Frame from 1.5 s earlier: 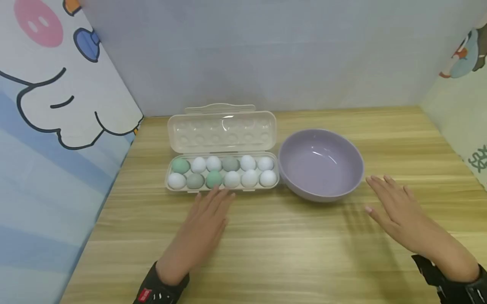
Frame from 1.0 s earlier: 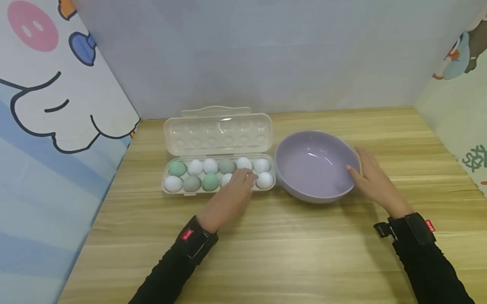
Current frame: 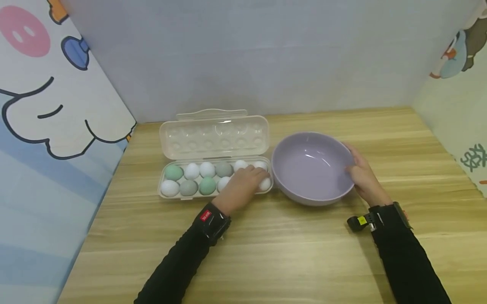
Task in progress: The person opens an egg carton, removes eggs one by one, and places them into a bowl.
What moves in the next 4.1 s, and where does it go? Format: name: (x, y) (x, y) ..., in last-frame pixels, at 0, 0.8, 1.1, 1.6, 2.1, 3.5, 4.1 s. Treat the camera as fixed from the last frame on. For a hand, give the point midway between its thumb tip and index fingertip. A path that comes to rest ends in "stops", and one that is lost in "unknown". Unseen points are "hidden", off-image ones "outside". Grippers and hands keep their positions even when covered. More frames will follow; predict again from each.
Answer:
white egg: (264, 183) (263, 176) (266, 170) (274, 159) (295, 159) (309, 166) (308, 168)
left hand: (261, 178) (258, 172) (261, 167) (270, 158) (292, 159) (302, 167) (302, 161)

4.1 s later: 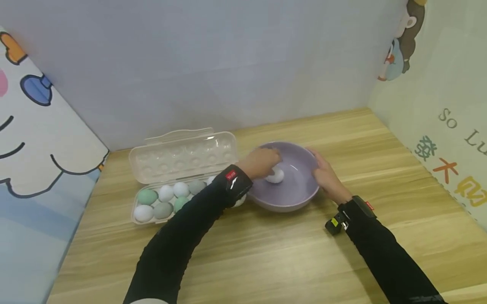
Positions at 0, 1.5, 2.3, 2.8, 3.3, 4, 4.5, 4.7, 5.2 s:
white egg: hidden (235, 181) (236, 165) (261, 171) (272, 181) (273, 189) (272, 190) (271, 188) (269, 184)
left hand: (271, 169) (230, 180) (232, 166) (254, 172) (265, 182) (265, 186) (265, 186) (264, 183) (230, 177)

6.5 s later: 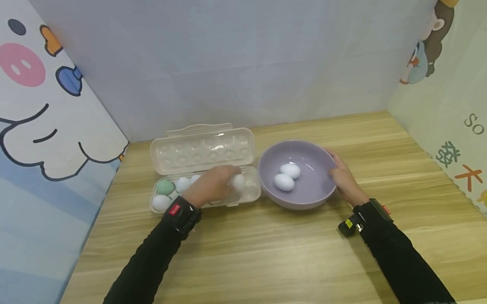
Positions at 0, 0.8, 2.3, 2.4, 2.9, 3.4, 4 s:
white egg: (237, 182) (281, 161) (310, 176) (310, 176) (306, 173) stops
left hand: (235, 181) (280, 164) (309, 171) (309, 171) (279, 157) (235, 177) (232, 181)

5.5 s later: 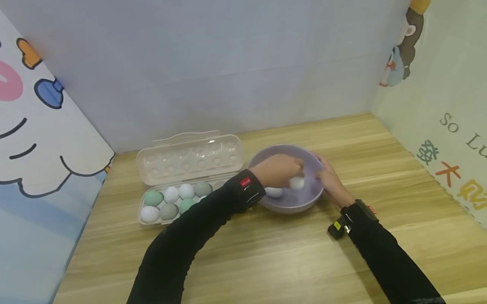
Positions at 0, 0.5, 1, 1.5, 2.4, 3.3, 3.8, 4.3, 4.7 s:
white egg: (297, 182) (293, 191) stops
grey-green egg: (202, 189) (202, 189) (202, 189) (203, 189) (205, 189) (217, 172) (251, 162) (264, 174) (268, 178)
left hand: (288, 179) (286, 185) (286, 189) (275, 175) (204, 189) (214, 172) (248, 164) (263, 171) (265, 176)

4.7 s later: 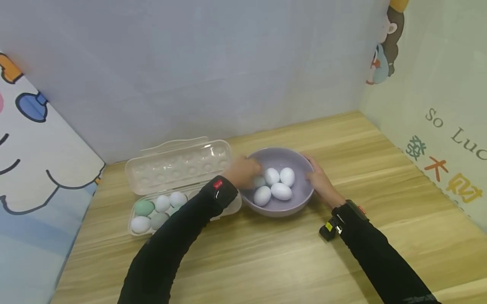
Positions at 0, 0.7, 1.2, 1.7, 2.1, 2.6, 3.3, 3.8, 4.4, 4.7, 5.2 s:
white egg: (195, 210) (195, 210) (195, 210) (196, 210) (195, 210) (208, 184) (270, 189) (276, 201) (275, 203) stops
left hand: (255, 179) (255, 175) (211, 181) (193, 208) (193, 207) (207, 186) (265, 189) (270, 197) (268, 198) (256, 191) (203, 182)

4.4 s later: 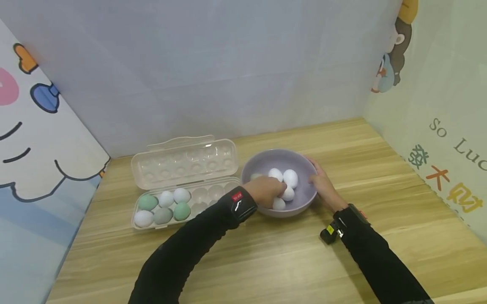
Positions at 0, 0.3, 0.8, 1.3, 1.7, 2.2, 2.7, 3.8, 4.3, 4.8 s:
white egg: (182, 196) (182, 196) (182, 195) (183, 193) (183, 194) (187, 185) (248, 174) (295, 199) (291, 202) (289, 200)
left hand: (272, 198) (261, 191) (209, 179) (182, 190) (181, 193) (188, 186) (244, 174) (292, 198) (289, 198) (257, 182)

